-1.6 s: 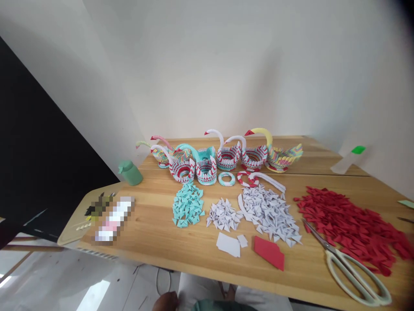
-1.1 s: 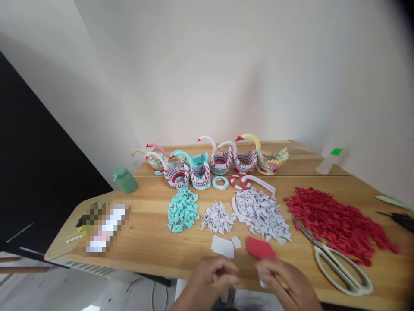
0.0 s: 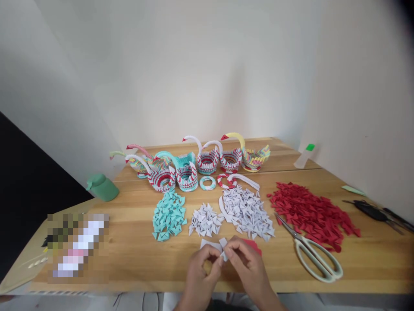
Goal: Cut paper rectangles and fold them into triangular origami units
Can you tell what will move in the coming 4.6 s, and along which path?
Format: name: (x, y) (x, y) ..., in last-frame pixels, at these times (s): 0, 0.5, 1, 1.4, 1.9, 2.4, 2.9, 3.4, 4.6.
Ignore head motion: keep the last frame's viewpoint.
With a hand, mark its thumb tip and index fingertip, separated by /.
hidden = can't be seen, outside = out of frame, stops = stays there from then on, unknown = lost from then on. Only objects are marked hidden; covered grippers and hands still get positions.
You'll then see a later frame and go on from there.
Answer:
small white folded paper piece: (224, 255) (220, 252) (224, 247) (223, 243) (219, 240) (220, 239) (219, 241) stops
left hand: (220, 256)/(221, 265) (220, 257)/(218, 268) (221, 246)/(222, 259) (220, 245)/(221, 246) (218, 243)/(216, 234) (221, 241)/(219, 247) (218, 244)/(220, 255) (221, 247)/(224, 258) (217, 236)/(218, 245)
right hand: (227, 245)/(228, 259) (223, 246)/(224, 257) (226, 243)/(225, 248) (229, 243)/(223, 236) (232, 248)/(220, 237) (229, 245)/(223, 247) (228, 241)/(226, 245) (228, 240)/(231, 247) (221, 236)/(220, 240)

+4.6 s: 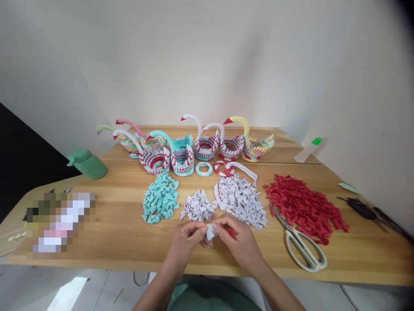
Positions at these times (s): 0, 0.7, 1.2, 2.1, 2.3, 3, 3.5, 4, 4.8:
small white folded paper piece: (210, 232) (209, 235) (210, 234) (214, 226) (216, 227) (218, 234) stops
left hand: (210, 225)/(210, 234) (210, 225)/(209, 235) (212, 225)/(209, 233) (212, 227)/(207, 236) (217, 230)/(212, 238) (220, 240)/(215, 247) (214, 229)/(215, 239) (217, 232)/(214, 245) (218, 228)/(214, 239)
right hand: (215, 225)/(213, 229) (218, 230)/(212, 234) (221, 221)/(215, 225) (226, 221)/(224, 228) (220, 231)/(224, 239) (218, 224)/(228, 240) (223, 231)/(221, 233) (225, 230)/(221, 237) (226, 227)/(221, 236)

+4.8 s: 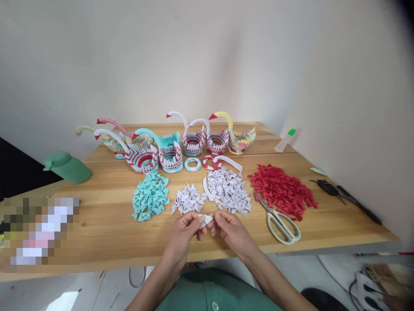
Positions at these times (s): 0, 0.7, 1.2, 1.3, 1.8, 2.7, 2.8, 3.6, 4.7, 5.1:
left hand: (205, 216)/(202, 227) (208, 217)/(204, 227) (207, 216)/(204, 228) (207, 216)/(203, 227) (208, 218)/(204, 229) (203, 219)/(197, 231) (203, 219)/(198, 230) (206, 220)/(201, 230) (204, 226)/(202, 234) (204, 227)/(202, 237)
right hand: (213, 214)/(209, 223) (208, 220)/(209, 223) (209, 219)/(209, 225) (209, 219)/(208, 225) (208, 220)/(210, 225) (211, 224)/(202, 229) (210, 221)/(203, 228) (211, 220)/(206, 227) (207, 225)/(201, 217) (208, 224)/(203, 225)

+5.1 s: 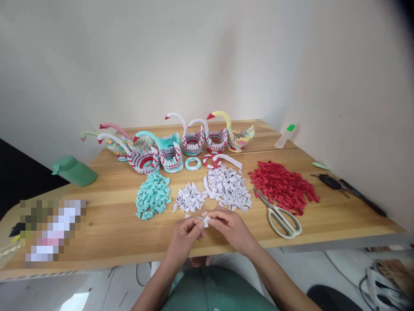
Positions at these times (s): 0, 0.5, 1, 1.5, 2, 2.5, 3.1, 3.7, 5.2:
small white folded paper piece: (206, 222) (205, 223) (202, 220) (200, 217) (201, 217) (200, 217) (201, 214) (200, 211) (204, 210)
left hand: (204, 223)/(203, 233) (204, 226)/(204, 228) (202, 222)/(200, 228) (202, 220)/(200, 228) (201, 220)/(200, 229) (198, 217)/(198, 225) (202, 215)/(201, 225) (201, 211)/(203, 222) (200, 212)/(200, 219)
right hand: (208, 219)/(203, 221) (205, 215)/(210, 223) (201, 213)/(205, 221) (201, 213)/(205, 220) (200, 210)/(205, 220) (201, 209)/(205, 218) (202, 208)/(210, 220) (207, 211)/(200, 214) (206, 208)/(208, 217)

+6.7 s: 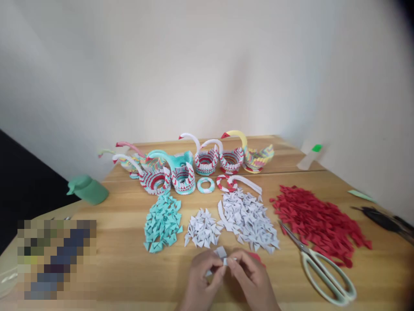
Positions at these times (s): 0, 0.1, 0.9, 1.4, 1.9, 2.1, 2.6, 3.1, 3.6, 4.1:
small white folded paper piece: (225, 262) (225, 259) (229, 264) (222, 256) (223, 256) (222, 253) (224, 254) stops
left hand: (223, 263)/(222, 277) (222, 261)/(222, 275) (224, 264)/(226, 273) (219, 259)/(220, 266) (218, 257)/(221, 261) (218, 253)/(213, 252) (221, 257)/(221, 260) (221, 255)/(224, 259) (222, 255)/(224, 263) (219, 254)/(222, 262)

